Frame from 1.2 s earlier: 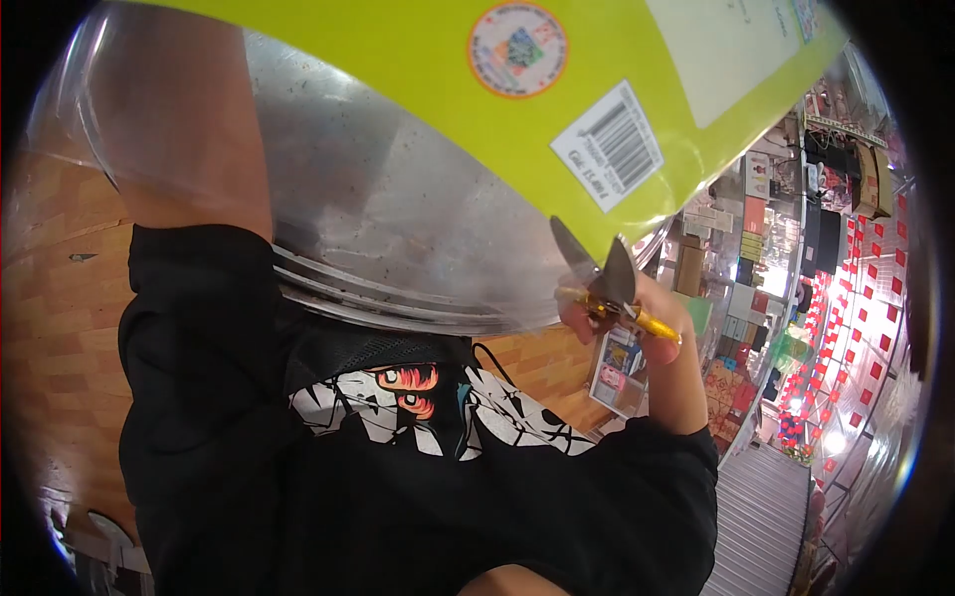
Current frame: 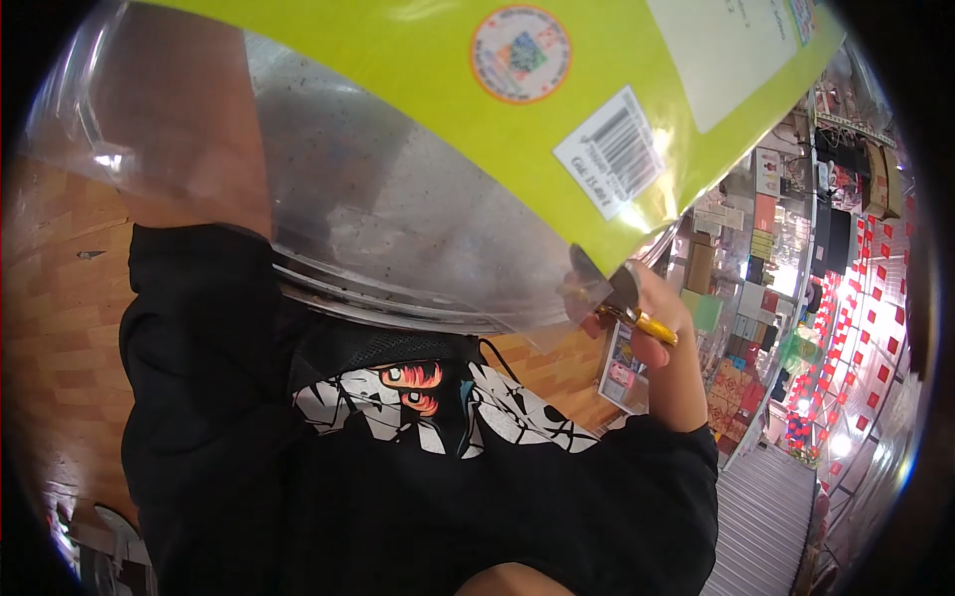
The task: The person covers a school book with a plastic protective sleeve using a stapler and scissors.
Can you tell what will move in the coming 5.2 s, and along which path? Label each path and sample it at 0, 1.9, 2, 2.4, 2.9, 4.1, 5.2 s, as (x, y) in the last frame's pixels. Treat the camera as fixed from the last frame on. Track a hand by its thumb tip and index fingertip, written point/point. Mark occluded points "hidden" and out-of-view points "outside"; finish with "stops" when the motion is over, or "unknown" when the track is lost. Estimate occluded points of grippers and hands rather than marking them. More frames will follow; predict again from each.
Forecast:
gold-handled scissors: (615, 301) (680, 287) (707, 310) (712, 324) (708, 316) (751, 288) (727, 284)
right hand: (663, 352)/(591, 322) (664, 480)/(554, 326) (663, 513)/(587, 342) (676, 491)/(609, 348) (673, 480)/(608, 336) (723, 444)/(644, 325) (736, 426)/(628, 324)

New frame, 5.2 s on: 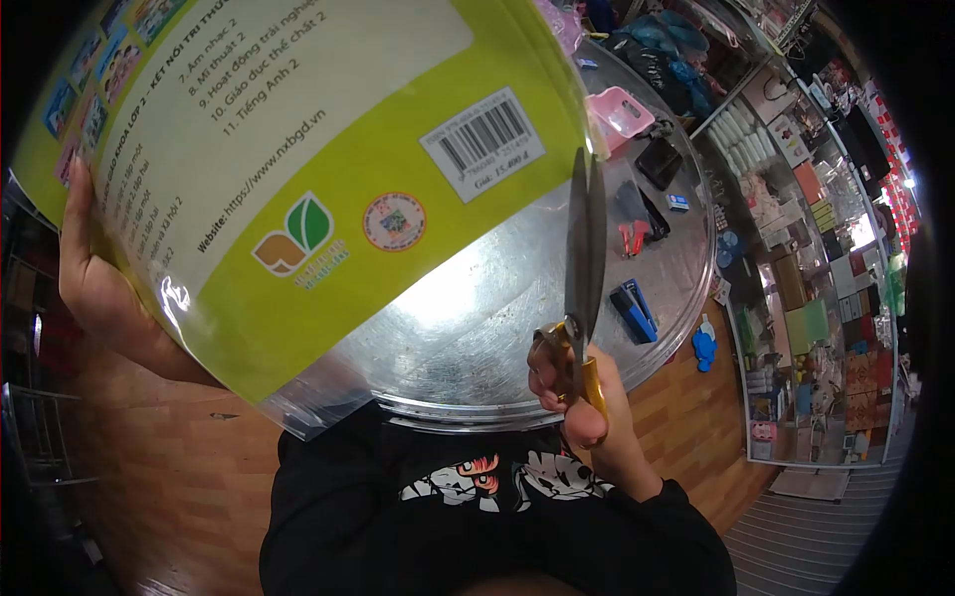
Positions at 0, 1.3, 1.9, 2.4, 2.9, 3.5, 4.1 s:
green school book in clear plastic sleeve: (284, 134) hidden (289, 134) (295, 105) (292, 96) (242, 110) (270, 99)
gold-handled scissors: (579, 316) (588, 302) (576, 309) (718, 211) (707, 171) (635, 87) (628, 31)
right hand: (600, 410)/(545, 374) (600, 411)/(567, 374) (591, 410)/(564, 369) (612, 247)/(642, 244) (617, 197)/(650, 200) (627, 105)/(644, 106) (598, 35)/(596, 49)

